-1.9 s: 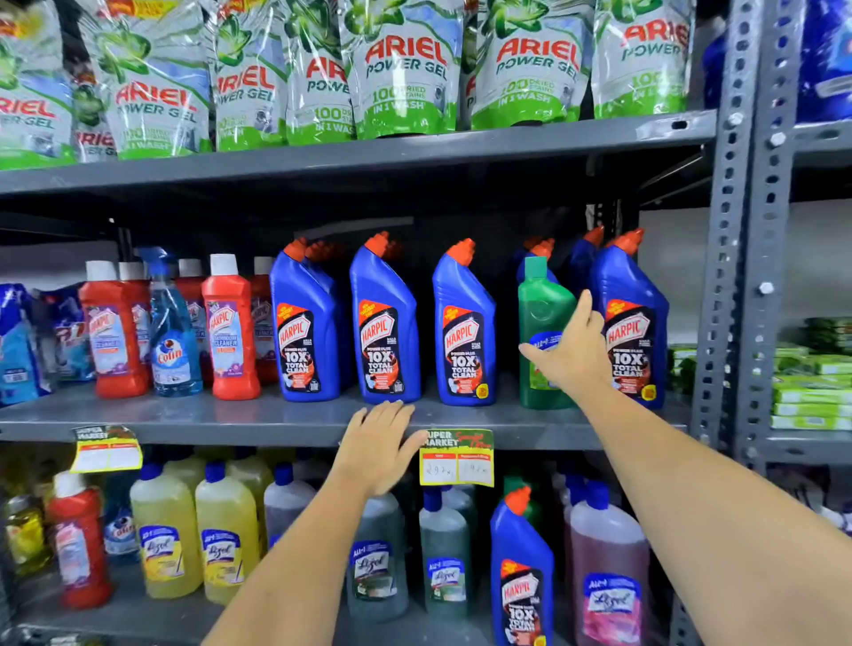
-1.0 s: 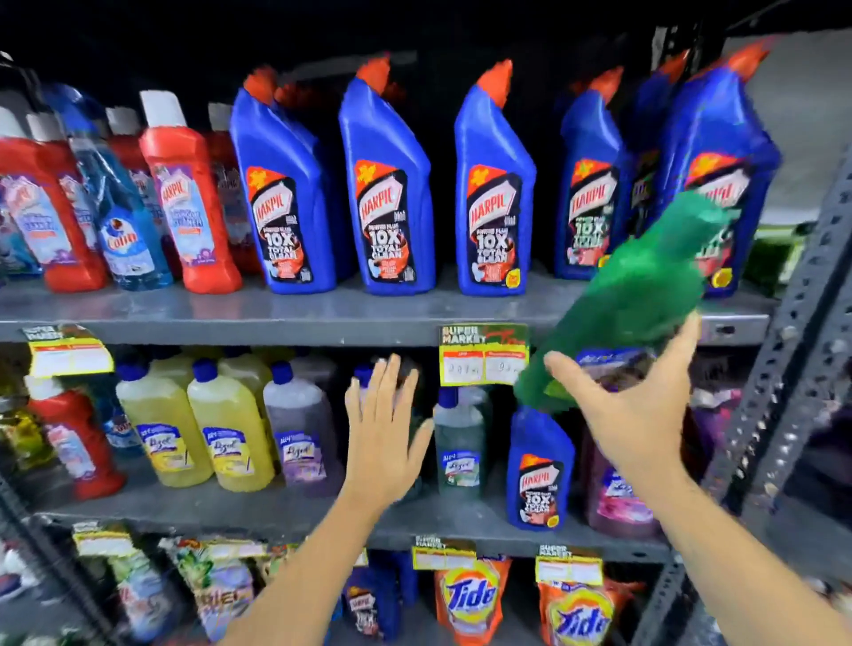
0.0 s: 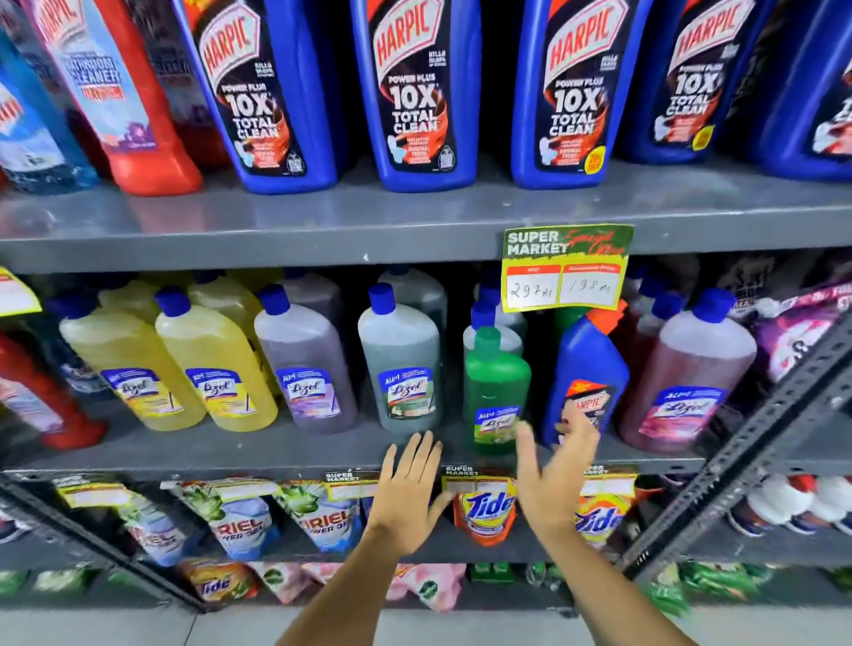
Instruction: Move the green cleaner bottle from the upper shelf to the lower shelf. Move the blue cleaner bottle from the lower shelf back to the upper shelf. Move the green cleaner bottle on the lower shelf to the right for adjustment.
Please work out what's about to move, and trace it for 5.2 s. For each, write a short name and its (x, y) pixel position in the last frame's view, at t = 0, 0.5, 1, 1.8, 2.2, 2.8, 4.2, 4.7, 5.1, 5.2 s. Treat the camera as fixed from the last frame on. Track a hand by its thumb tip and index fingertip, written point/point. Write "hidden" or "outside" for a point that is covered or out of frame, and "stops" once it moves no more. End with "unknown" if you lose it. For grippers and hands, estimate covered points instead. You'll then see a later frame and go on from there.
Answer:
green Lizol cleaner bottle: (495, 393) (495, 393) (495, 393) (495, 393) (495, 393) (495, 393) (535, 388) (576, 388) (576, 376) (576, 375)
blue Harpic cleaner bottle: (586, 380) (587, 379) (825, 310) (760, 22) (733, 25) (723, 23) (724, 68) stops
left hand: (449, 492)/(433, 453) (451, 500)/(434, 447) (510, 340)/(510, 267) (531, 273)/(503, 211) (529, 271)/(503, 211) (533, 271)/(501, 207) (465, 504)/(442, 449) stops
right hand: (518, 423)/(563, 403) (541, 402)/(608, 379) (687, 383)/(791, 322) (677, 105)/outside (646, 147)/(806, 55) (652, 154)/(791, 58) (496, 423)/(552, 399) (531, 436)/(602, 402) (536, 424)/(597, 394) (536, 424)/(598, 394)

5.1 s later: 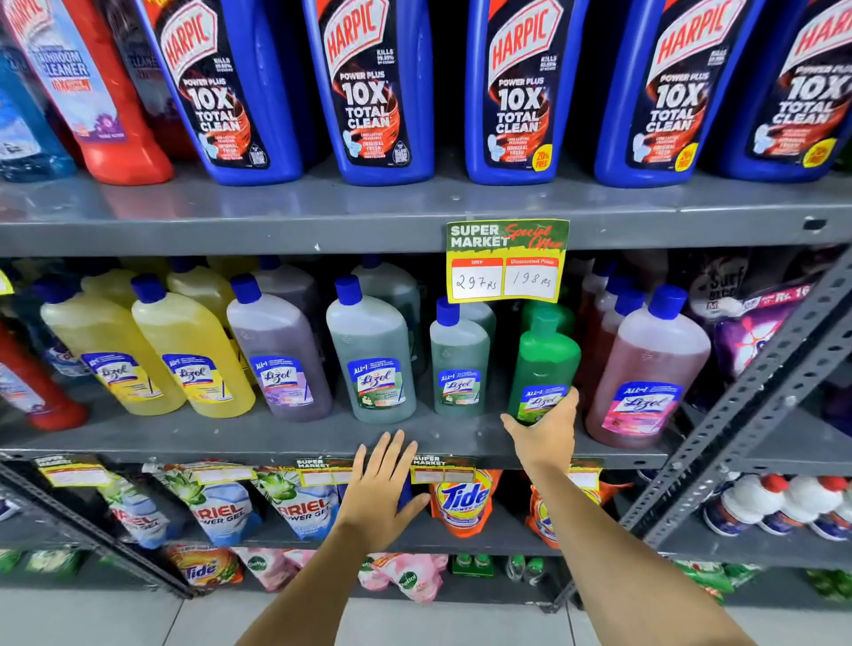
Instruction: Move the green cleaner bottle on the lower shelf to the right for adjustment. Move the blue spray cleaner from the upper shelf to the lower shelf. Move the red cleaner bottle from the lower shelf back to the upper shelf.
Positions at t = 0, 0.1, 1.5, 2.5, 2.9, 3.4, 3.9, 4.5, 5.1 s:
blue Colin spray bottle: (17, 120) (17, 120) (17, 120) outside outside outside (93, 373) (99, 374) (3, 380)
red Harpic bathroom cleaner bottle: (27, 385) (27, 385) (27, 385) (27, 385) (27, 385) (27, 385) (27, 385) (27, 385) (26, 364)
left hand: (426, 491)/(412, 439) (426, 491)/(412, 441) outside outside outside (33, 466)/(56, 424) (33, 486)/(58, 444) (31, 487)/(59, 454) (40, 486)/(58, 439)
right hand: (503, 416)/(564, 389) (503, 416)/(565, 388) outside outside outside outside/(12, 351) (101, 401)/(131, 353) (121, 425)/(164, 381) outside/(36, 334)

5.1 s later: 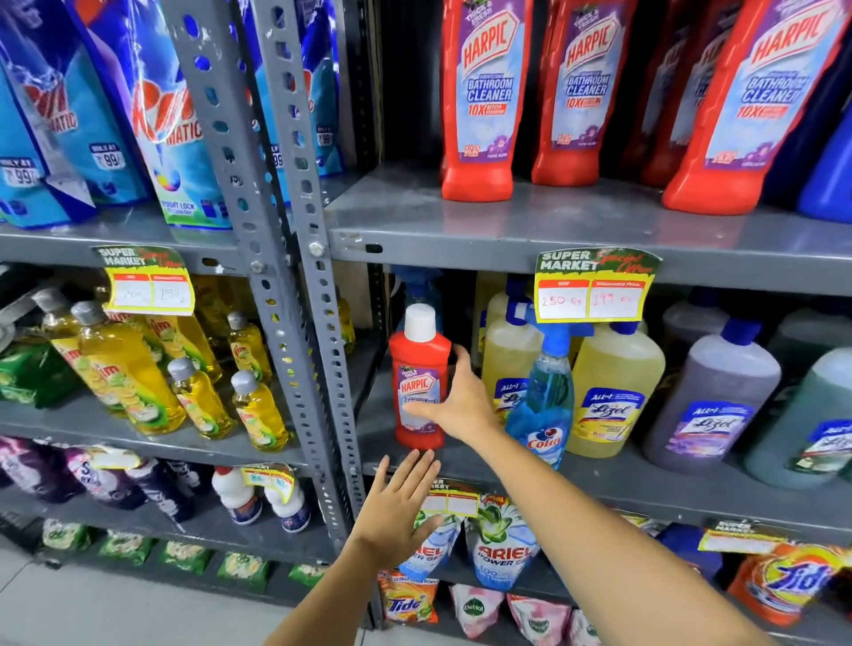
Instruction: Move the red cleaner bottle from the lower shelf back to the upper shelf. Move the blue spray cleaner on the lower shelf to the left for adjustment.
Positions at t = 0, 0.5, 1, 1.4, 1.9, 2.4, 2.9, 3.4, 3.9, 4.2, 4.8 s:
blue Colin spray bottle: (545, 402) (545, 402) (545, 402) (545, 402) (545, 402) (545, 402) (545, 402) (545, 402) (543, 404) (521, 399) (418, 368)
red Harpic bathroom cleaner bottle: (421, 381) (432, 382) outside (601, 57) (601, 62) stops
left hand: (444, 515)/(435, 463) (446, 517)/(437, 460) (462, 313)/(453, 244) (484, 270)/(467, 232) (486, 266)/(468, 235) (485, 265)/(469, 232) (483, 265)/(469, 231) (471, 289)/(460, 232) (429, 537)/(418, 491) (428, 529)/(417, 490) (428, 525)/(417, 478)
right hand: (405, 406)/(447, 352) (416, 408)/(440, 363) (640, 55)/outside (577, 94)/(617, 42) (547, 194)/(575, 140) (547, 199)/(594, 131) (555, 204)/(585, 136) (636, 95)/(704, 55) (529, 439)/(554, 407) (508, 446)/(530, 413) (414, 414)/(435, 384)

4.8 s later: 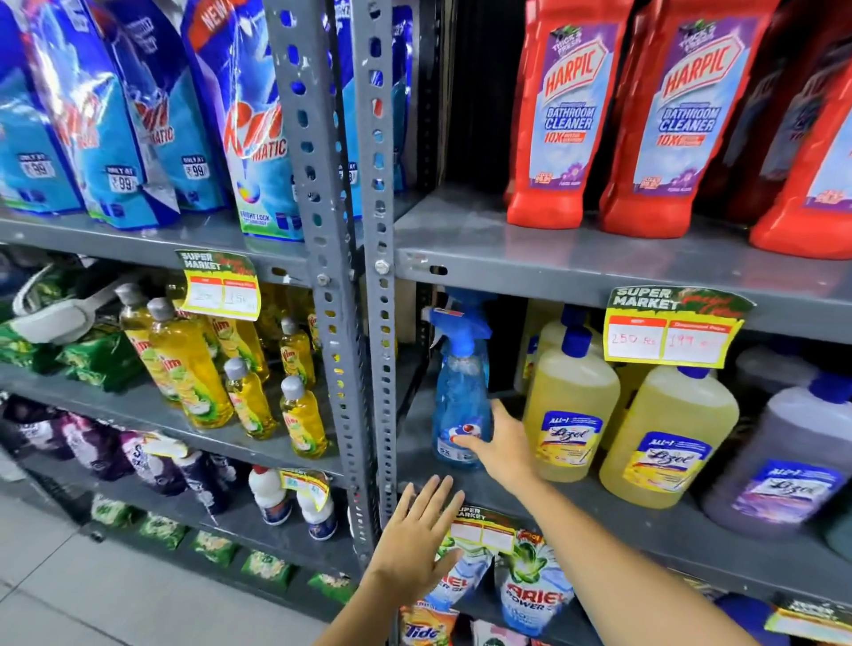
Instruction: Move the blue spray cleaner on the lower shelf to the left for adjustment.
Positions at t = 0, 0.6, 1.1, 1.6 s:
right hand: (454, 436)/(478, 408) (450, 424)/(468, 379) (439, 378)/(454, 355) (443, 376)/(453, 358)

